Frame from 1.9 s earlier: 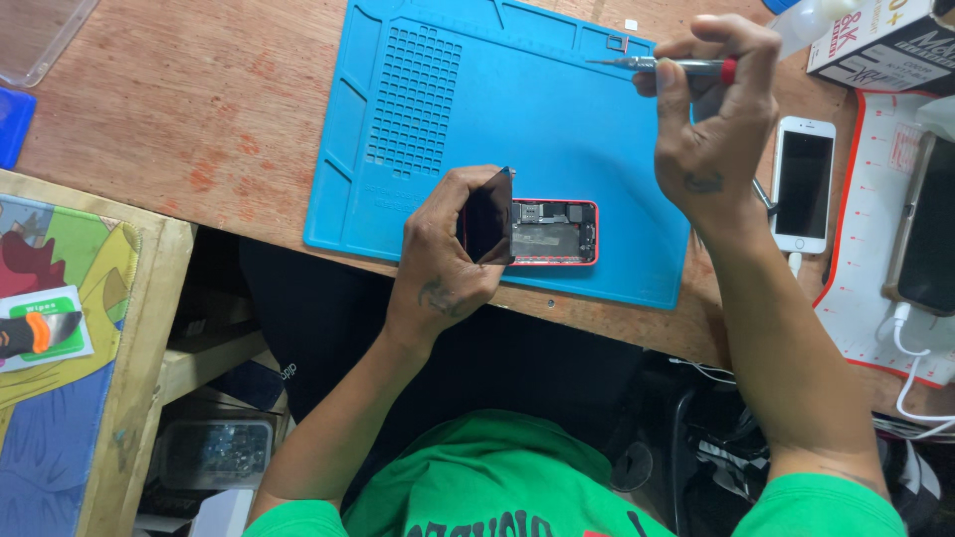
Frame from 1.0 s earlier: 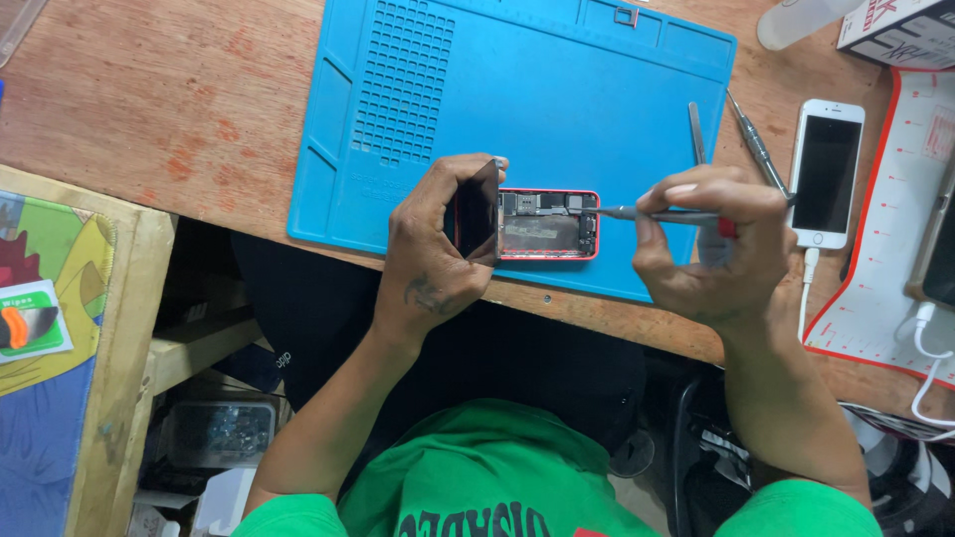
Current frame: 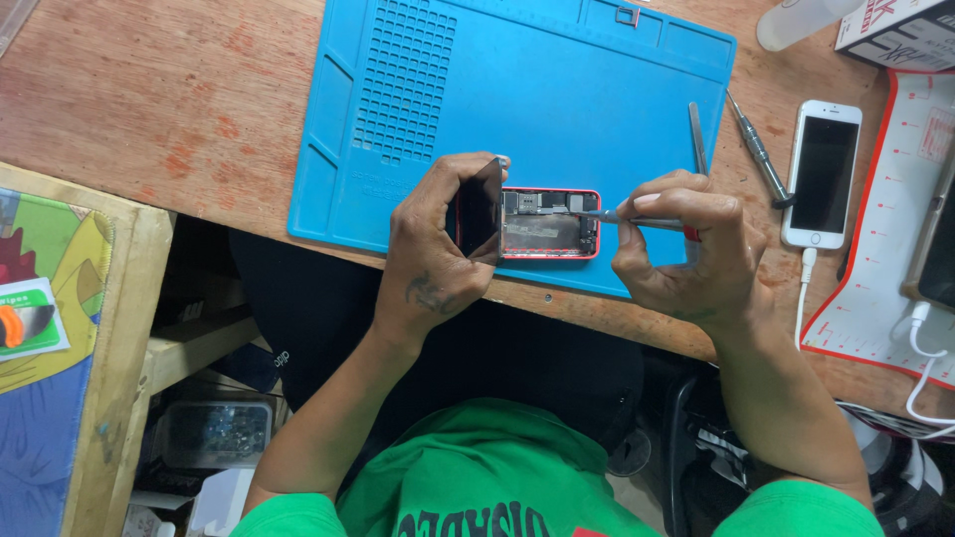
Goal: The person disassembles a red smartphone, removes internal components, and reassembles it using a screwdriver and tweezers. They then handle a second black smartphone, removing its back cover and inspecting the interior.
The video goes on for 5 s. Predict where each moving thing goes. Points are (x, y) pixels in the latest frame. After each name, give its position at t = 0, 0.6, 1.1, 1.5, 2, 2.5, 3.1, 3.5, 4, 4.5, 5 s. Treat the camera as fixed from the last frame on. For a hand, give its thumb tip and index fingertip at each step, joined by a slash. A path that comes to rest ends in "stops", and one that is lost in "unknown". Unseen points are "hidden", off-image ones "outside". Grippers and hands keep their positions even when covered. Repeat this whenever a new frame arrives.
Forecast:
silver screwdriver with red cap: (637, 221) (638, 221) (641, 222) (618, 212) (616, 212) (627, 223) (614, 219) (614, 223) (653, 174) (608, 143) (652, 134)
left hand: (521, 239)/(505, 173) (524, 240)/(508, 172) (513, 242)/(508, 172) (515, 238)/(506, 174) (521, 237)/(506, 174) (512, 239)/(503, 174) (522, 239)/(504, 174) (522, 235)/(501, 174) (524, 233)/(502, 169) (523, 241)/(502, 174) (502, 243)/(504, 171)
right hand: (623, 218)/(657, 198) (627, 216)/(662, 200) (630, 220)/(657, 201) (599, 213)/(622, 158) (579, 207)/(604, 173) (578, 210)/(608, 183) (580, 224)/(604, 200) (580, 227)/(603, 195) (643, 177)/(667, 166) (607, 150)/(623, 136) (655, 144)/(662, 126)

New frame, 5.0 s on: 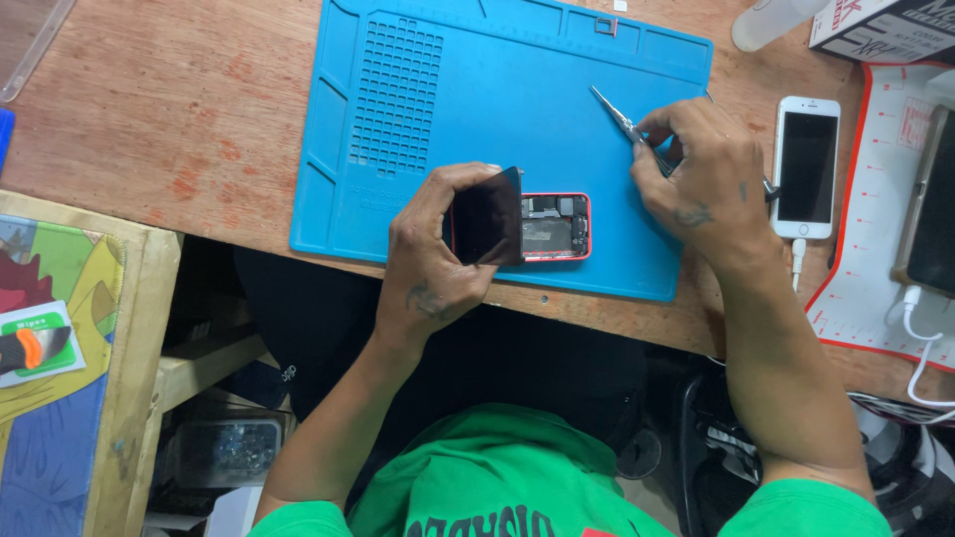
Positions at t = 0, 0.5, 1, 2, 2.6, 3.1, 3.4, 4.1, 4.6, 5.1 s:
red smartphone: (521, 225) (520, 224) (523, 215) (528, 222) (538, 215) (554, 196) (554, 196) (556, 204) (547, 199) (540, 200)
silver screwdriver with red cap: (634, 136) (656, 123) stops
left hand: (498, 248)/(496, 178) (518, 250)/(497, 181) (517, 251)/(504, 174) (467, 270)/(461, 185) (492, 250)/(480, 175) (489, 188)/(492, 157) (491, 193)/(500, 155) (493, 196)/(506, 158) (493, 204)/(505, 166) (483, 213)/(497, 181)
right hand: (641, 145)/(647, 127) (615, 151)/(644, 104) (528, 280)/(563, 153) (561, 263)/(545, 211) (576, 264)/(551, 202) (577, 248)/(565, 185) (579, 246)/(575, 167) (582, 252)/(567, 179) (578, 242)/(571, 176) (561, 231)/(568, 148)

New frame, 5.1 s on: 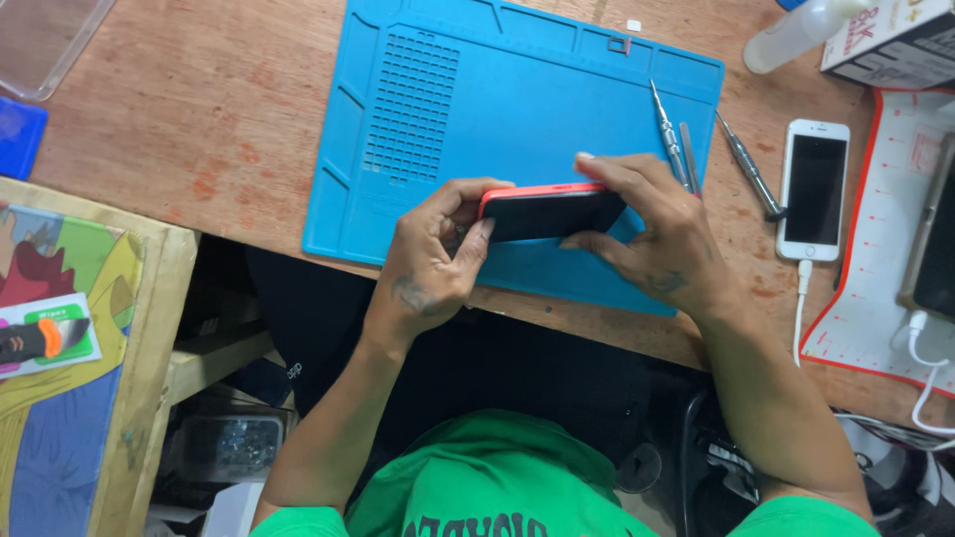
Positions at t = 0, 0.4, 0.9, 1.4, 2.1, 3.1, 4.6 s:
red smartphone: (551, 212) (551, 216) (547, 223) (549, 226) (534, 212) (539, 213) (521, 197)
left hand: (494, 222)/(510, 191) (515, 221)/(513, 200) (525, 216)/(518, 202) (523, 218)/(522, 209) (536, 229)/(525, 197) (541, 224)/(525, 201) (515, 180)/(513, 172)
right hand: (570, 242)/(580, 162) (563, 234)/(567, 198) (553, 237)/(556, 205) (553, 239)/(557, 214) (573, 230)/(572, 197) (591, 212)/(560, 191) (575, 202)/(561, 179)

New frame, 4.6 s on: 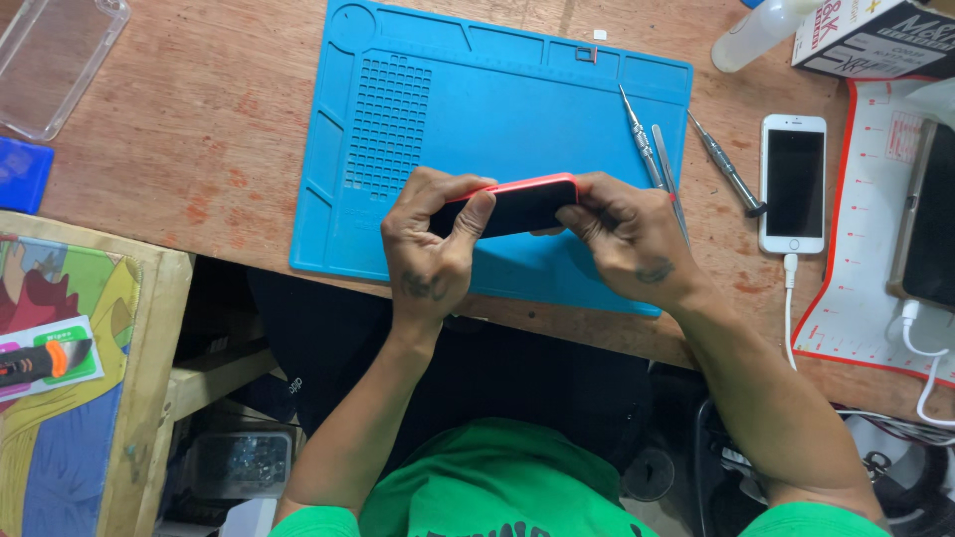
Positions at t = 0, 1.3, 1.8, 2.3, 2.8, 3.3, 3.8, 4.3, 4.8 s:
red smartphone: (506, 207) (524, 224) (515, 216) (522, 190) (512, 165) (550, 159) (579, 155) (559, 169) (557, 204)
left hand: (497, 191)/(495, 184) (521, 230)/(519, 218) (501, 219)/(496, 206) (496, 202)/(450, 149) (520, 190)/(516, 138) (532, 207)/(529, 158) (513, 195)/(536, 180) (517, 198)/(529, 193) (532, 207)/(535, 213)
right hand: (560, 209)/(545, 188) (549, 234)/(544, 214) (572, 227)/(565, 195) (578, 201)/(582, 179) (523, 250)/(528, 224) (556, 215)/(568, 200) (559, 212)/(555, 187) (552, 227)/(544, 200) (612, 150)/(604, 125)

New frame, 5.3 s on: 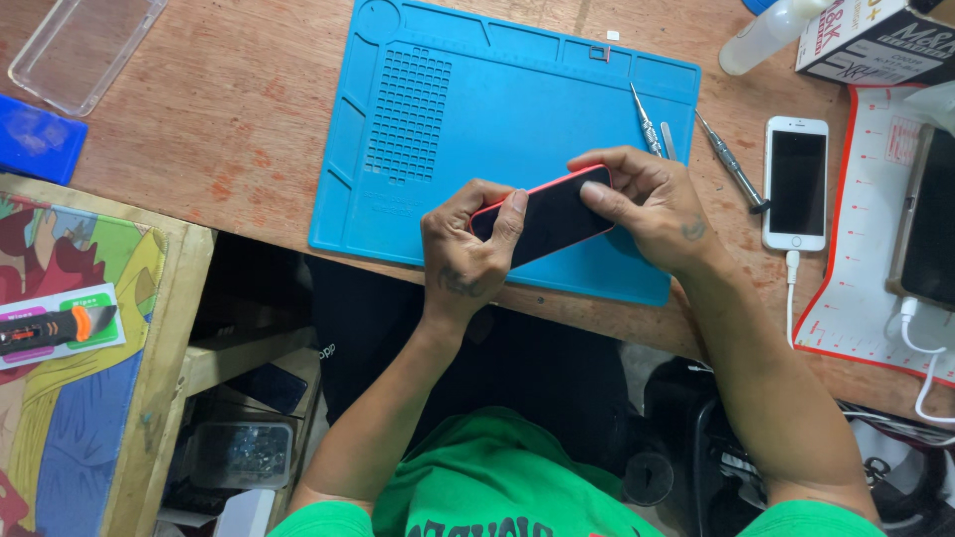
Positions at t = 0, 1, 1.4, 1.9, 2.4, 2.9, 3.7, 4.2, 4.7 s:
red smartphone: (543, 218) (529, 200) (530, 209) stops
red-edged SIM tray: (600, 52) (600, 52) (600, 52) (600, 52) (600, 52) (600, 52) (577, 30) (564, 19) (583, 43)
left hand: (523, 194)/(524, 205) (520, 247)/(497, 160) (530, 263)/(500, 170) (538, 216)/(496, 158) (519, 192)/(495, 160) (494, 172)/(481, 157) (598, 59)/(588, 39) (578, 35)/(573, 25) (573, 35)/(575, 35)
right hand: (588, 190)/(576, 170) (586, 171)/(590, 157) (653, 137)/(666, 127) (644, 29)/(642, 8) (638, 31)/(644, 23) (618, 34)/(626, 14) (624, 29)/(634, 26) outside/(658, 2) (607, 63)/(610, 49)

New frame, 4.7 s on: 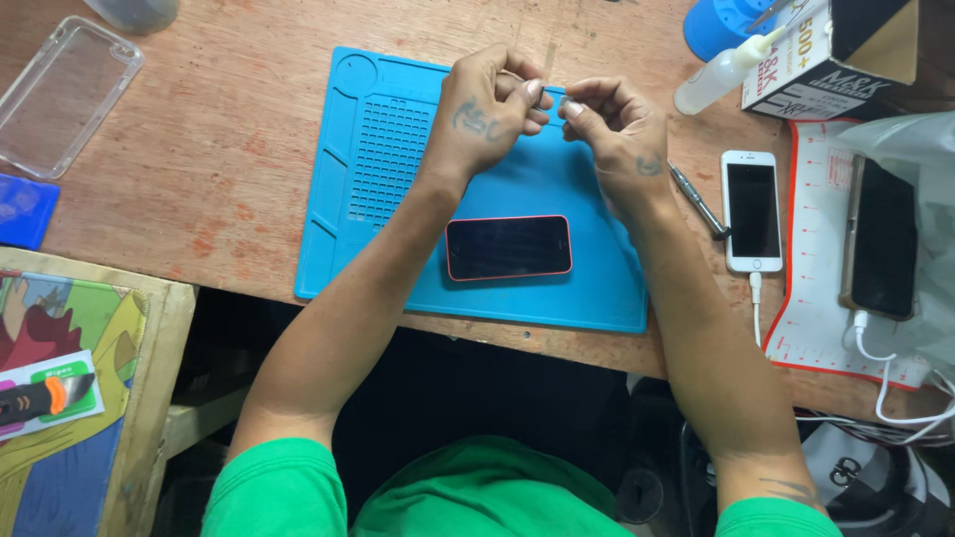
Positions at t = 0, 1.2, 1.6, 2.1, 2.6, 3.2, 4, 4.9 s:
red smartphone: (509, 248) (509, 248) (509, 248) (509, 248) (509, 248) (509, 248) (518, 252) (457, 201)
red-edged SIM tray: (546, 91) (546, 107) (546, 123) (550, 123) (554, 112) (552, 119) (529, 196) (511, 162)
left hand: (535, 80)/(538, 80) (541, 95)/(537, 110) (543, 103)/(544, 113) (561, 107)/(554, 114) (559, 115)/(557, 105) (521, 132)/(518, 115) (518, 277)/(494, 237) (443, 206)/(430, 164)
right hand: (569, 105)/(570, 92) (558, 123)/(559, 110) (552, 129)/(564, 109) (556, 129)/(559, 115) (564, 120)/(565, 112) (554, 123)/(558, 112) (538, 202)/(539, 187) (519, 169)/(524, 161)

